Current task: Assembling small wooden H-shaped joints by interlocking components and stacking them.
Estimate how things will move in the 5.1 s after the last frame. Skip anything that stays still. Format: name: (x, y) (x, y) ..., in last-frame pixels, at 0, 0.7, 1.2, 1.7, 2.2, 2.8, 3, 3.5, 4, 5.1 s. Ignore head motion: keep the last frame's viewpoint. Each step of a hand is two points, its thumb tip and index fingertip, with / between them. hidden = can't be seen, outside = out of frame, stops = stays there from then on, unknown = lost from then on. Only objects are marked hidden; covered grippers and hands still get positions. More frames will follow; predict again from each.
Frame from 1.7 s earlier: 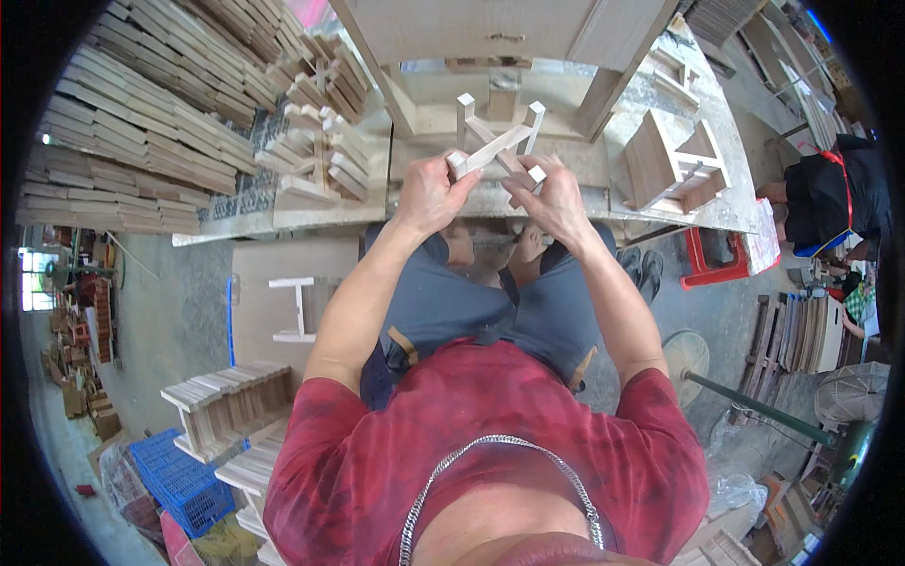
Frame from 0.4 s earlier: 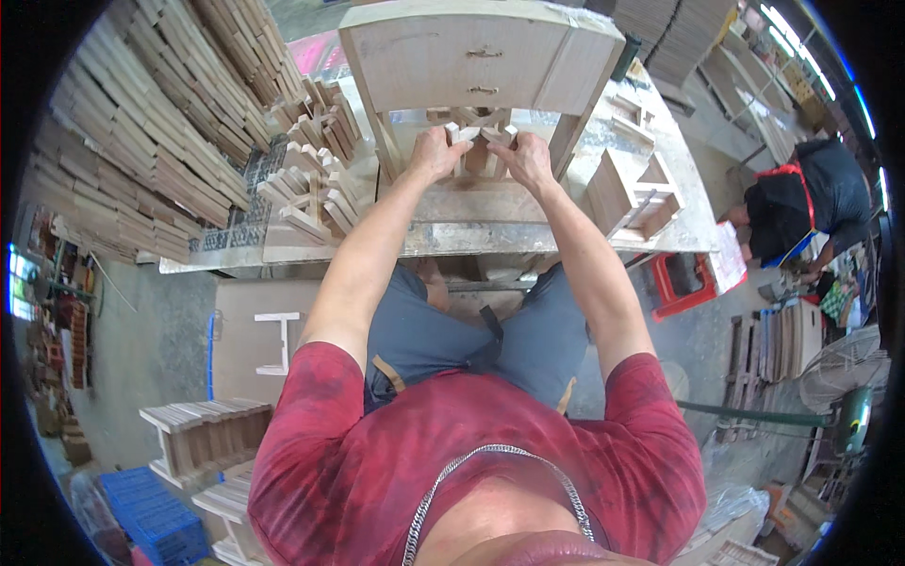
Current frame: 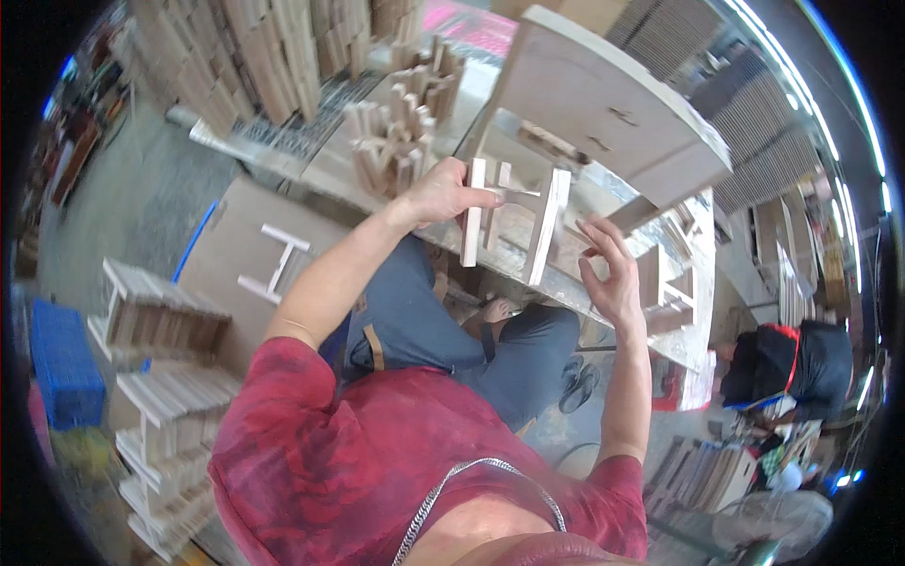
wooden cross assembly of two H-pieces: (512, 215) (389, 93) (392, 113) (397, 116) (397, 146) hidden hidden hidden hidden hidden
stack of wooden cross assemblies: (389, 144) (389, 144) (389, 144) (389, 144) (389, 144) (389, 150) (394, 147) (313, 148) (289, 171) (358, 60)
stack of wooden cross assemblies: (430, 82) (430, 82) (430, 82) (430, 82) (430, 82) (430, 82) (430, 82) (424, 89) (418, 84) (381, 157)
left hand: (498, 199)/(491, 201) (389, 183)/(356, 153) (389, 188)/(359, 157) (388, 190)/(356, 159) (394, 198)/(359, 164) (401, 188)/(361, 157) (394, 190)/(356, 156) (319, 199)/(302, 171) (289, 222)/(277, 195) (323, 101)/(326, 62)
right hand: (579, 255)/(574, 224) (429, 89)/(436, 88) (430, 114)/(436, 110) (433, 121)/(439, 117) (430, 111)/(444, 127) (434, 110)/(442, 129) (451, 115)/(445, 129) (422, 130)/(464, 110) (418, 118)/(457, 92) (394, 177)/(417, 138)

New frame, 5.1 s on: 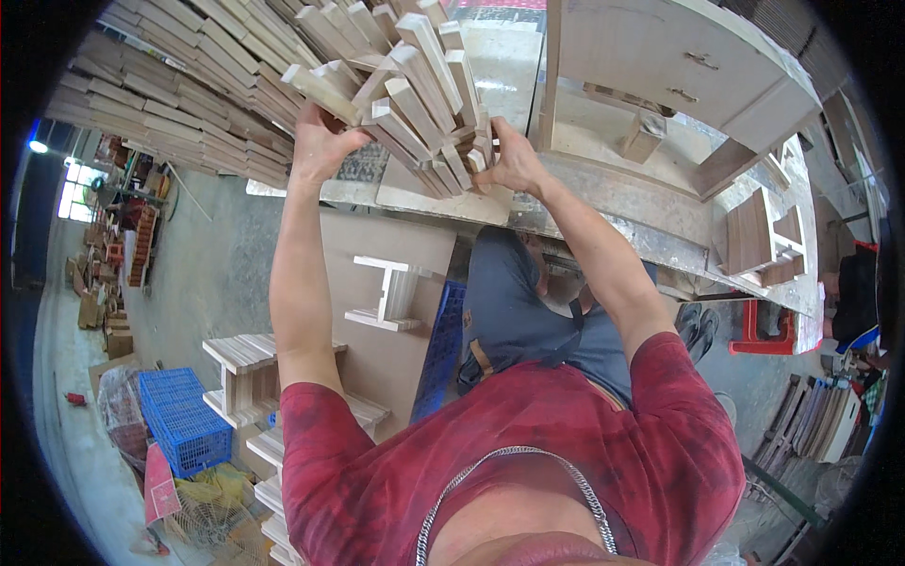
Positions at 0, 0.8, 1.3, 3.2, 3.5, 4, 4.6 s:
stack of wooden cross assemblies: (385, 74) (399, 95) (423, 93) (413, 91) (418, 100) (422, 65) (426, 25)
stack of wooden cross assemblies: (452, 156) (451, 165) (461, 163) (438, 167) (443, 168) (445, 129) (450, 83)
left hand: (367, 130)/(351, 87) (360, 131)/(367, 94) (377, 124)/(389, 82) (377, 146)/(378, 102) (438, 178)/(374, 132) (475, 150)/(406, 126) (476, 101)/(405, 85)
right hand: (475, 175)/(483, 126) (478, 182)/(486, 130) (479, 185)/(485, 129) (439, 143)/(484, 81) (457, 171)/(501, 107) (453, 139)/(495, 96) (504, 184)/(512, 154)

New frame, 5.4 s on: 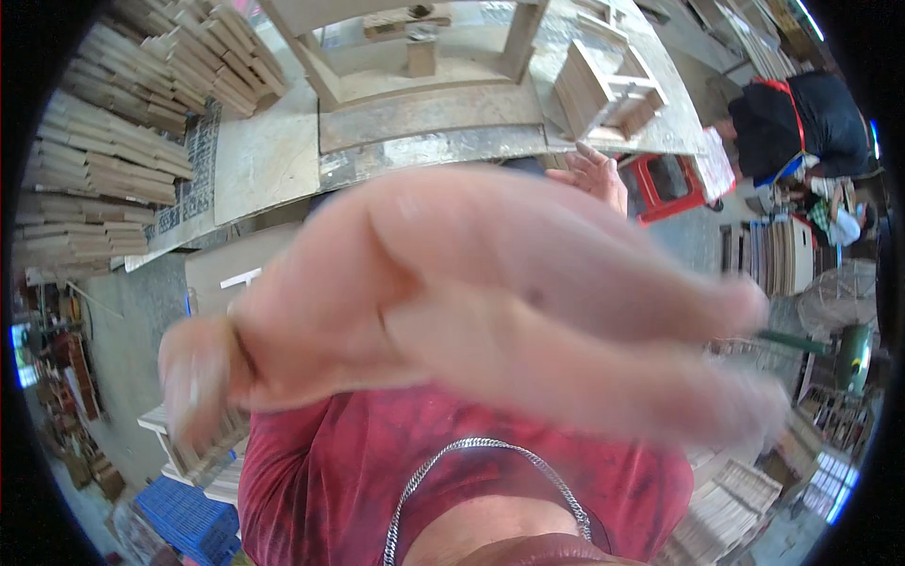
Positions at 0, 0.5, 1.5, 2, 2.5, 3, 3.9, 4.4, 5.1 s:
wooden H-shaped piece: hidden (300, 269) (254, 309) (215, 323) (398, 196) (416, 156) (401, 48) (416, 48) (334, 147)
wooden H-shaped piece: (629, 82) (629, 82) (623, 76) (446, 157) (375, 190) (405, 146) (430, 43) (443, 48) (342, 153)
left hand: (427, 239)/(337, 220) (362, 367)/(353, 304) (249, 321)/(240, 330) (234, 334)/(236, 335) (387, 238)/(380, 223) (403, 170)/(409, 180) (403, 57)/(386, 58) (405, 53)/(390, 57) (285, 159)/(305, 164)
right hand: (603, 156)/(568, 143) (602, 178)/(578, 170) (651, 90)/(650, 75) (463, 168)/(467, 155) (415, 211)/(418, 204) (436, 169)/(439, 170) (438, 60)/(460, 64) (439, 64)/(452, 66) (397, 151)/(367, 135)

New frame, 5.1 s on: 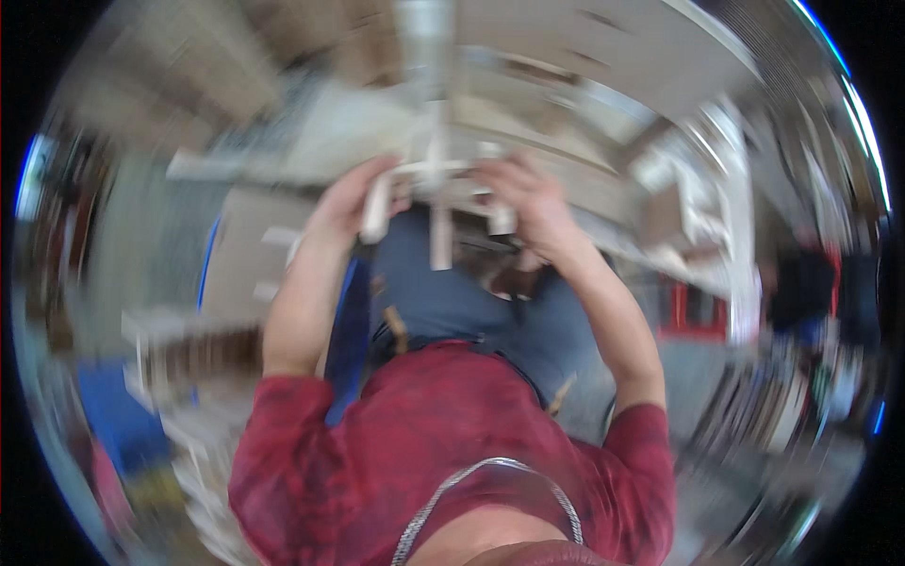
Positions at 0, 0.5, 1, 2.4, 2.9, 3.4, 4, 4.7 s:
wooden H-shaped piece: (436, 177) (348, 140) (342, 146) stops
wooden H-shaped piece: (441, 187) (348, 140) (342, 146) stops
wooden H-shaped piece: hidden (282, 276) (213, 303) (499, 255) (505, 219) (538, 134) (538, 107) (509, 129)
wooden H-shaped piece: (693, 202) (693, 202) (693, 202) (496, 246) (507, 218) (542, 139) (552, 113) (518, 139)
left hand: (372, 159)/(388, 172) (294, 293)/(277, 291) (231, 296)/(233, 299) (487, 263)/(487, 268) (488, 220)/(488, 233) (517, 154)/(496, 147) (525, 105)/(502, 105) (489, 133)/(470, 127)
right hand: (489, 202)/(468, 176) (373, 148)/(387, 130) (707, 214)/(711, 191) (503, 279)/(508, 273) (508, 244)/(515, 244) (540, 174)/(555, 171) (548, 122)/(565, 133) (539, 168)/(547, 157)

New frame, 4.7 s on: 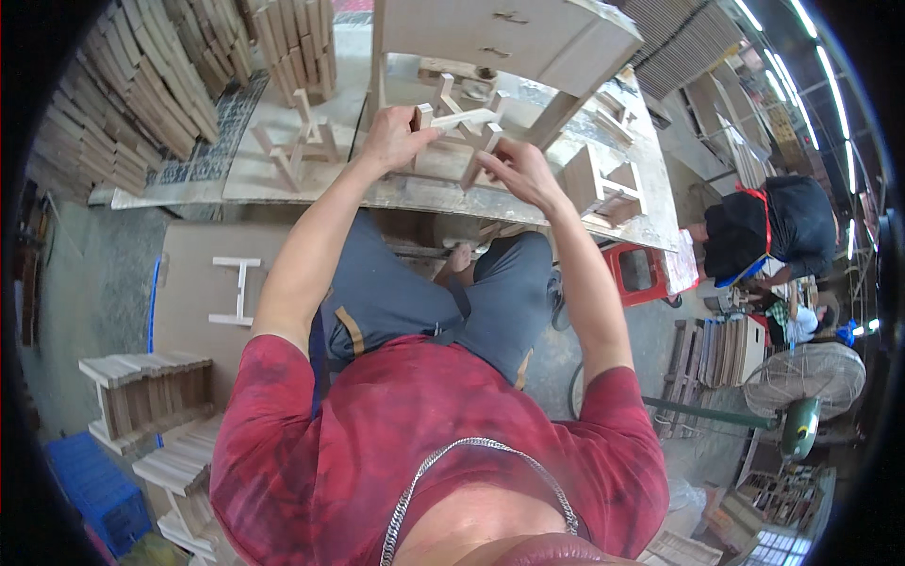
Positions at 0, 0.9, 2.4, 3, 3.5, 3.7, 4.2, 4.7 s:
wooden H-shaped piece: (458, 125) (302, 126) (295, 132) stops
wooden H-shaped piece: (467, 133) (311, 126) (299, 133) stops
wooden H-shaped piece: (240, 290) (240, 290) (243, 293) (316, 248) (444, 240) (442, 232) (449, 199) (464, 160)
wooden H-shaped piece: (622, 187) hidden (608, 170) (394, 217) (436, 234) (441, 225) (446, 195) (470, 165)
left hand: (440, 130)/(422, 127) (301, 177)/(287, 171) (249, 306)/(235, 315) (306, 296)/(296, 283) (420, 265)/(418, 267) (421, 247)/(422, 257) (423, 212)/(426, 221) (443, 183)/(438, 170)
right hand: (485, 158)/(491, 150) (334, 118)/(343, 117) (612, 203)/(616, 187) (414, 242)/(417, 235) (448, 262)/(446, 251) (450, 249)/(448, 239) (454, 220)/(454, 216) (482, 185)/(475, 178)

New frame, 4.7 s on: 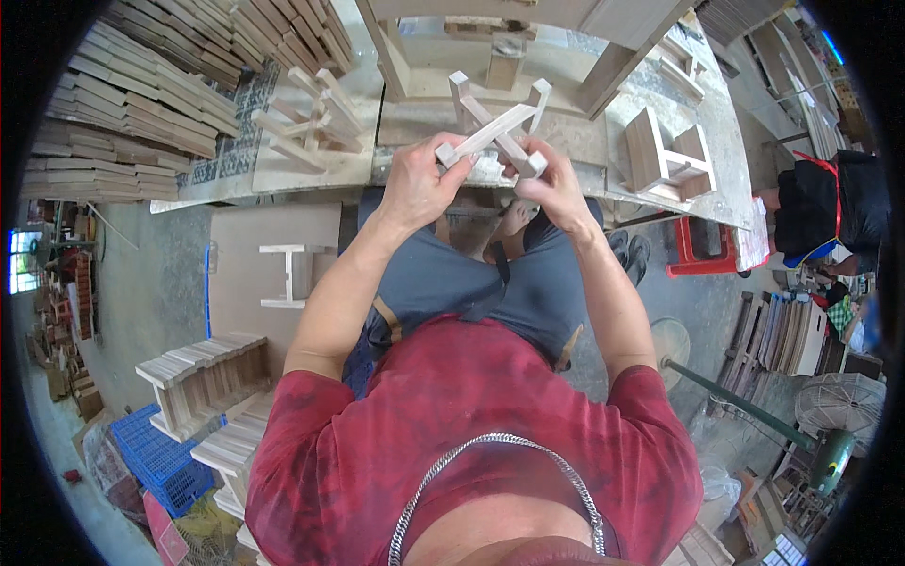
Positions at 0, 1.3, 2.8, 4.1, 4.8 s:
wooden H-shaped piece: (492, 132) (500, 56) (314, 117) stops
wooden H-shaped piece: (499, 137) (520, 61) (321, 116) (307, 116) (307, 116)
left hand: (471, 160)/(465, 144) (499, 60)/(479, 58) (345, 147)/(304, 142) (341, 73)/(347, 94) (314, 151)/(287, 143)
right hand: (517, 158)/(510, 148) (524, 77)/(550, 82) (333, 91)/(360, 104) (394, 180)/(405, 166) (703, 129)/(693, 111)

